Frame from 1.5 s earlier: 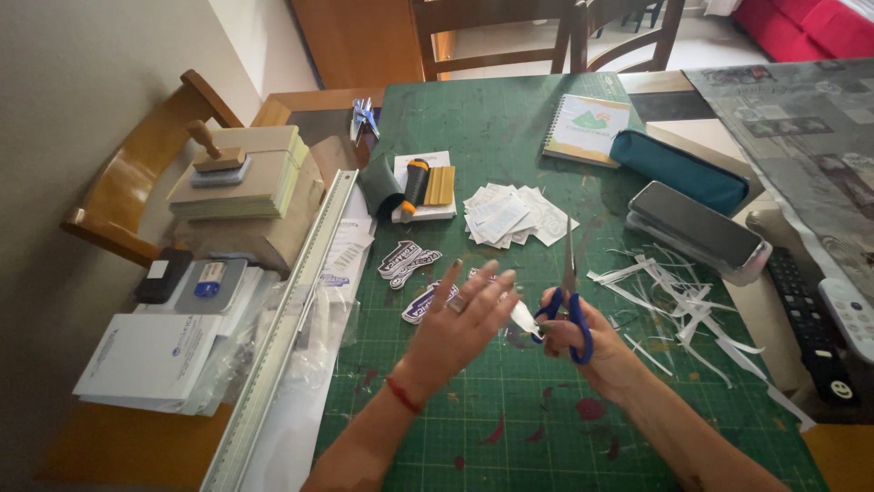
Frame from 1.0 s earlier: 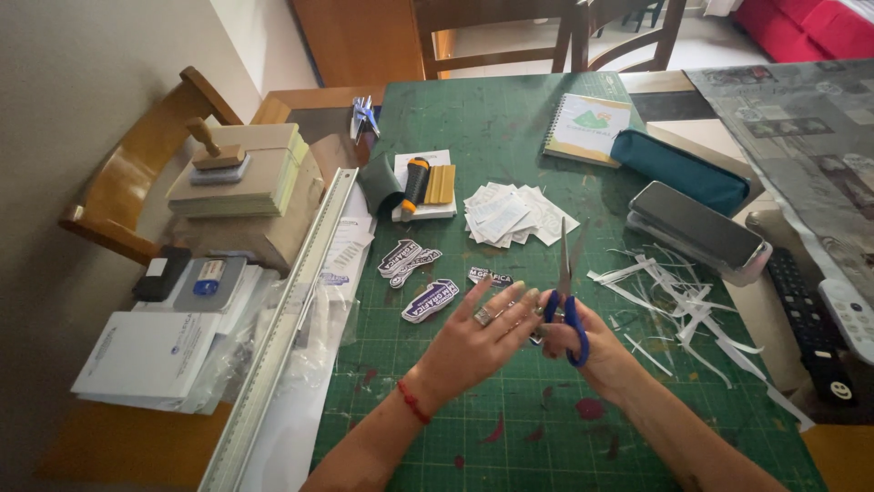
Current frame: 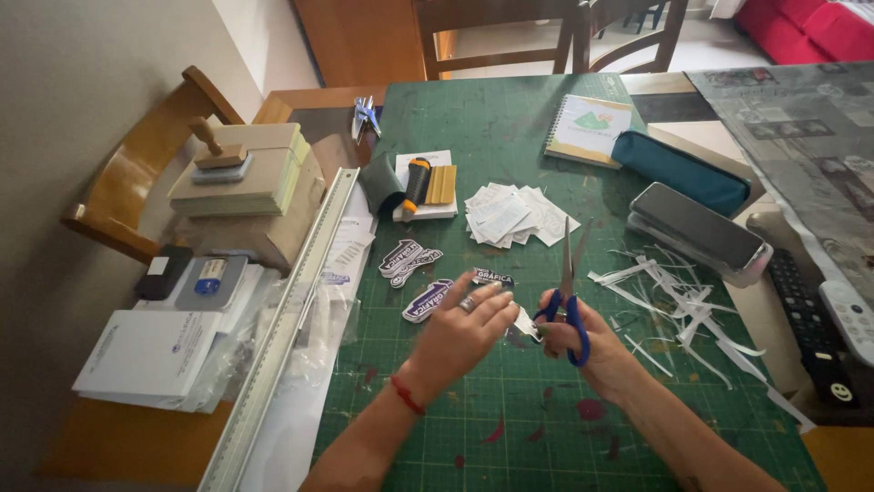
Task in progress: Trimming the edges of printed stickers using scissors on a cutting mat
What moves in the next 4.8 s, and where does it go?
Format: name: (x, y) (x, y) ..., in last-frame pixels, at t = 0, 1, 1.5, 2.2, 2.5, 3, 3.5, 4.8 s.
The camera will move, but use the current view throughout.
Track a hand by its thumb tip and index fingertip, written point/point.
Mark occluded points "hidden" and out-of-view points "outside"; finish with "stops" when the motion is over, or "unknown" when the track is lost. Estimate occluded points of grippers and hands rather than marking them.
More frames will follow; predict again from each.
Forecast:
blue-handled scissors: (568, 294) (575, 299) (558, 318) (557, 319) (546, 331) (530, 348) (520, 355) (522, 338)
black 'Somos M Gráfica' sticker: (524, 323) (523, 302) (514, 310) (515, 312) (476, 274) (465, 270) (462, 276) (500, 300)
left hand: (508, 316)/(516, 311) (503, 304)/(516, 312) (526, 334)/(523, 329) (510, 312)/(512, 323) (474, 270)/(478, 279) (460, 267)/(462, 278) (458, 271)/(458, 283) (496, 305)/(492, 316)
right hand: (542, 329)/(543, 300) (539, 330)/(551, 302) (530, 342)/(538, 316) (534, 338)/(539, 316) (522, 356)/(527, 332) (522, 384)/(512, 374) (510, 387)/(518, 391) (506, 371)/(506, 352)

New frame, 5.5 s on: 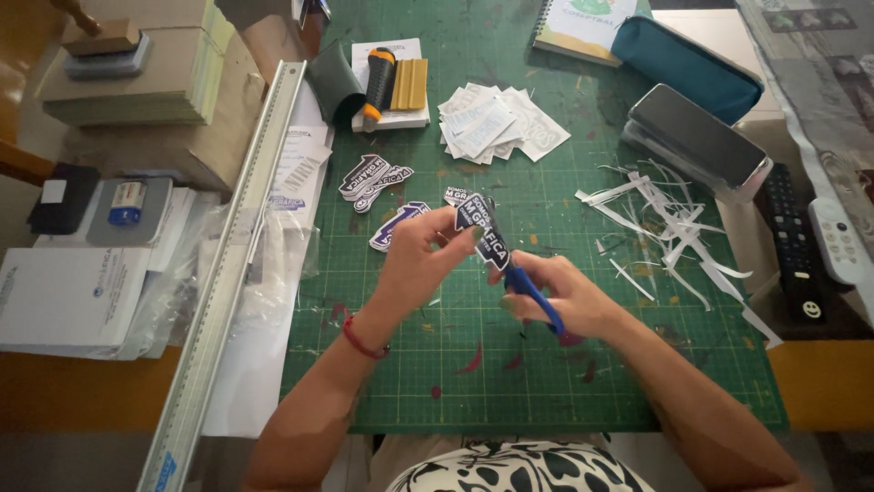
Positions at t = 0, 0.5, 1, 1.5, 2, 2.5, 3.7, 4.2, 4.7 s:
black 'Somos M Gráfica' sticker: (483, 231) (490, 230) (492, 231) (489, 230) (482, 233) (483, 235) (484, 235) (497, 241) (499, 240)
left hand: (478, 232)/(472, 241) (486, 236)/(484, 243) (485, 236)/(482, 243) (481, 234)/(479, 243) (475, 233)/(476, 242) (478, 233)/(476, 244) (477, 232)/(471, 250) (493, 242)/(492, 264) (488, 243)/(486, 267)

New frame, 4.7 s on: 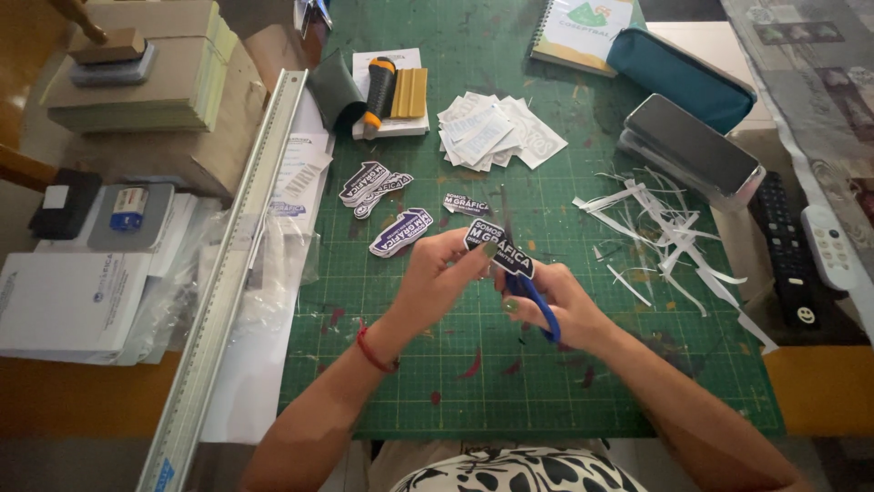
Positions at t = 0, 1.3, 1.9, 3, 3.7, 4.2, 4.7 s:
black 'Somos M Gráfica' sticker: (498, 247) (485, 262) (487, 270) (490, 274) (491, 278) (493, 280) (475, 238)
left hand: (488, 251)/(485, 274) (474, 263)/(470, 276) (478, 270)/(474, 282) (480, 271)/(476, 283) (483, 274)/(479, 287) (486, 276)/(480, 288) (472, 236)/(483, 232)
right hand: (498, 306)/(503, 303) (489, 319)/(508, 314) (486, 320)/(502, 313) (489, 323)/(496, 311) (487, 326)/(494, 310) (489, 318)/(494, 307) (495, 300)/(498, 296)

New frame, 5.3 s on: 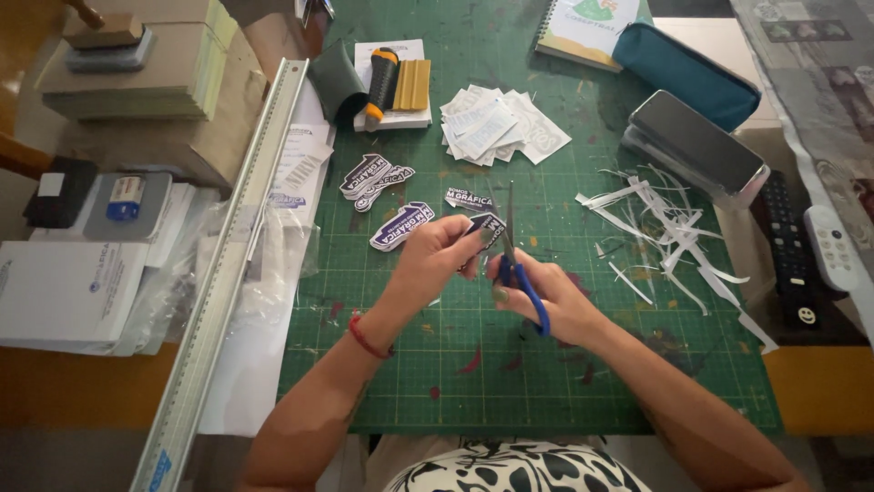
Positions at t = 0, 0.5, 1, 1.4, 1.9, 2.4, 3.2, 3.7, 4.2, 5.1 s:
black 'Somos M Gráfica' sticker: (481, 239) (484, 243) (476, 230) (472, 230) (472, 234) (472, 239) (474, 241) (479, 235) (462, 220) (463, 231)
left hand: (488, 233)/(479, 259) (492, 237)/(486, 255) (474, 233)/(470, 249) (473, 232)/(469, 251) (475, 237)/(465, 258) (475, 243)/(465, 261) (481, 246)/(472, 262) (478, 244)/(478, 244) (463, 222)/(463, 244) (477, 232)/(461, 266)
right hand: (487, 295)/(486, 284) (490, 290)/(485, 282) (490, 295)/(493, 294) (487, 299)/(497, 300) (487, 301)/(491, 299) (486, 303)/(494, 305) (490, 300)/(495, 300) (491, 295)/(494, 295) (489, 304)/(495, 300) (489, 305)/(489, 292)

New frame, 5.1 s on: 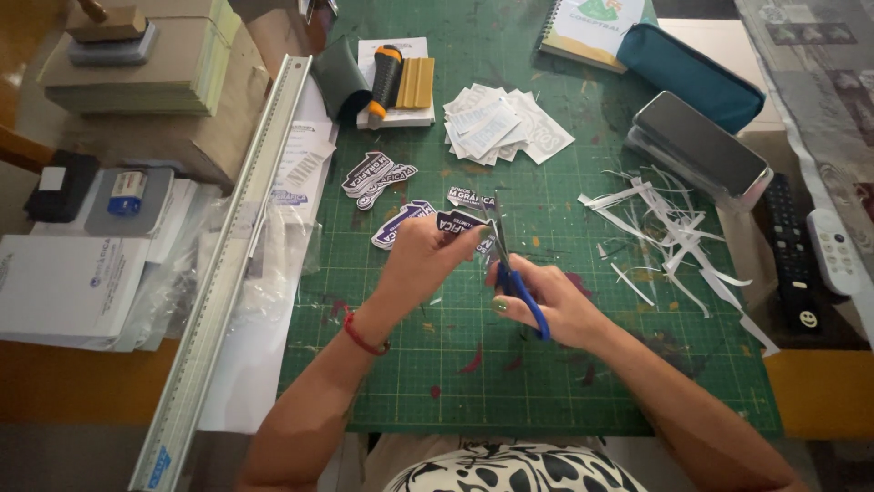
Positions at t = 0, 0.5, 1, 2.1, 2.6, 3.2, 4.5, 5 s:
black 'Somos M Gráfica' sticker: (467, 230) (467, 230) (468, 229) (468, 232) (470, 234) (471, 235) (473, 216) (475, 209)
left hand: (482, 231)/(464, 265) (485, 233)/(464, 267) (483, 237)/(467, 268) (484, 236)/(466, 269) (487, 241)/(468, 270) (490, 243)/(471, 274) (476, 226)/(479, 238) (479, 233)/(476, 244)

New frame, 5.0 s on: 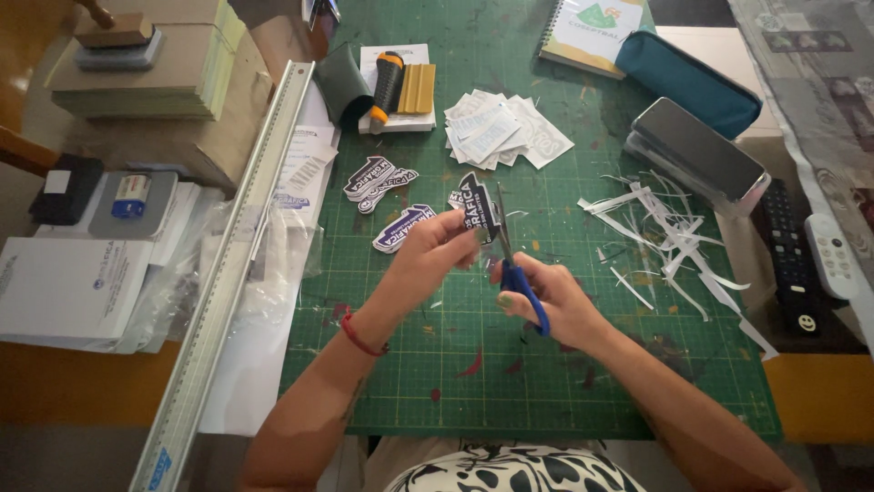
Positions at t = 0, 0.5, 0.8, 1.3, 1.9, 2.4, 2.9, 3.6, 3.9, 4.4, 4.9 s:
black 'Somos M Gráfica' sticker: (475, 213) (476, 218) (478, 220) (488, 205) (496, 212) (499, 214) (500, 218) (505, 222) (501, 211) stops
left hand: (479, 237)/(475, 248) (483, 238)/(477, 251) (485, 240)/(481, 252) (471, 227)/(477, 232) (474, 229)/(479, 240) (474, 227)/(476, 240) (474, 226)/(472, 240) (480, 230)/(477, 245) (489, 240)/(486, 254) (491, 242)/(486, 259) (495, 246)/(489, 265)
right hand: (495, 300)/(499, 293) (496, 297)/(496, 291) (495, 295)/(495, 291) (488, 300)/(496, 296) (488, 304)/(489, 294) (486, 307)/(495, 305) (484, 310)/(497, 313) (486, 309)/(494, 305) (493, 299)/(487, 289) stops

